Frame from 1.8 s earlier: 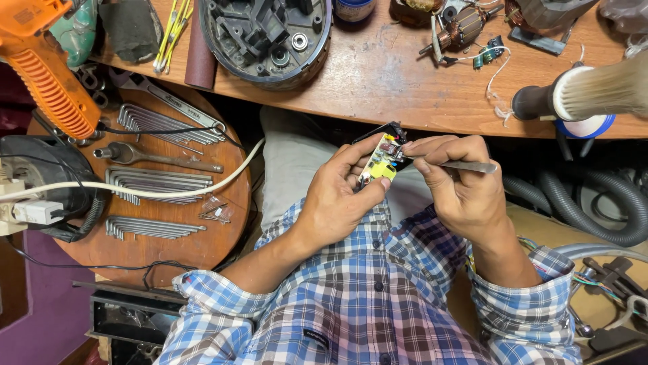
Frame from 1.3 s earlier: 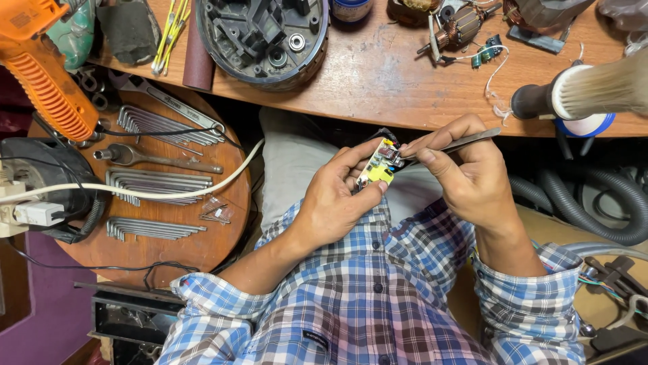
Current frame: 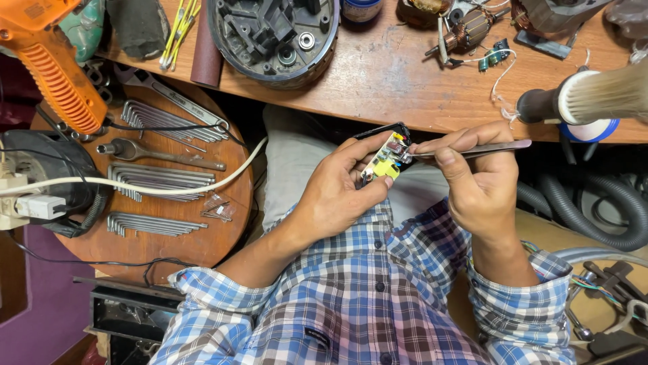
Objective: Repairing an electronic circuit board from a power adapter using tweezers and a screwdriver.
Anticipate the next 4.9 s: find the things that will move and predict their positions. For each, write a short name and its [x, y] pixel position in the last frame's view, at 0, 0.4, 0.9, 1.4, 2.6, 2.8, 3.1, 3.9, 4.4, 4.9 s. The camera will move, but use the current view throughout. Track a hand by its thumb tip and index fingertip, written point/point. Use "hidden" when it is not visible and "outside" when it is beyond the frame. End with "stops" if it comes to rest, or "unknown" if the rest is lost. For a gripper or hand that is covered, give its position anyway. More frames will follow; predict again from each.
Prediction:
power adapter circuit board with black plug casing: [385, 160] [382, 159] [387, 159] [388, 160] [385, 172] [384, 171] [385, 172] [389, 171] [371, 160] [365, 147]
metal tweezers: [472, 150] [449, 162] [488, 154] [472, 168] hidden hidden hidden hidden hidden [456, 77]
left hand: [390, 180]/[391, 132] [386, 178]/[385, 131] [383, 172]/[388, 131] [384, 176]/[391, 136] [390, 177]/[388, 156] [390, 180]/[389, 158] [392, 180]/[390, 159] [390, 182]/[389, 158] [365, 158]/[369, 137] [348, 142]/[358, 117]
right hand: [437, 148]/[454, 148] [415, 161]/[431, 161] [461, 149]/[477, 149] [473, 165]/[466, 160] [401, 179]/[406, 166] [399, 180]/[405, 166] [399, 180]/[407, 167] [403, 182]/[406, 173] [449, 103]/[439, 82] [453, 110]/[456, 95]

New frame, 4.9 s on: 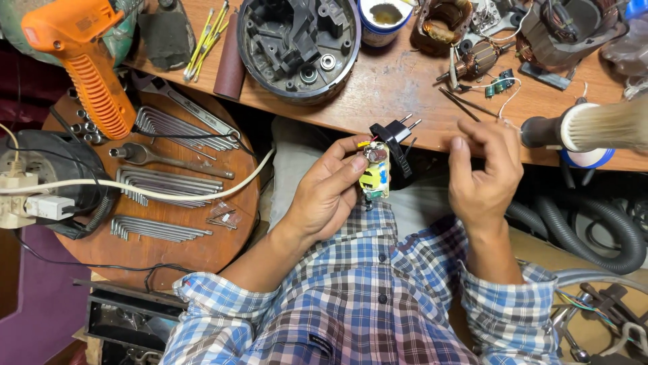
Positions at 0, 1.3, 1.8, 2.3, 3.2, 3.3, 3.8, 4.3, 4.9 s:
power adapter circuit board with black plug casing: [376, 167] [392, 171] [391, 179] [406, 211] [361, 275] [358, 290] [337, 310] [296, 267] [379, 166]
orange soldering gun: [77, 43] [77, 43] [77, 43] [77, 43] [376, 133] [374, 154] [372, 170] [391, 193] [544, 223]
left hand: [361, 162]/[370, 139] [375, 163]/[380, 151] [374, 168]/[383, 156] [395, 196]/[404, 189] [354, 261]/[359, 256] [351, 275]/[358, 271] [329, 296]/[336, 288] [284, 250]/[296, 234] [364, 155]/[373, 147]
right hand: [458, 137]/[461, 123] [372, 199]/[417, 127] [395, 184]/[425, 123] [400, 143]/[397, 116] [357, 172]/[355, 165] [356, 186]/[353, 177] [355, 209]/[351, 194] [386, 248]/[368, 217] [516, 245]/[509, 202]

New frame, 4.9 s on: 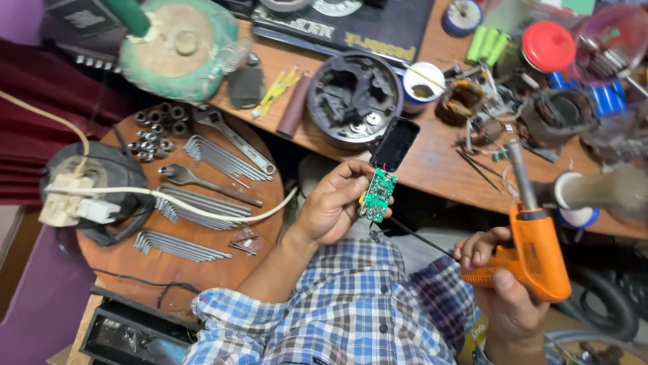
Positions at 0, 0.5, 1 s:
power adapter circuit board with black plug casing: [378, 194] [385, 173] [381, 178]
orange soldering gun: [535, 255] [479, 259] [467, 263]
left hand: [365, 183]/[373, 175] [375, 165]/[379, 156] [372, 164]/[381, 158]
right hand: [503, 274]/[496, 233] [457, 257]/[454, 233] [443, 257]/[438, 237]

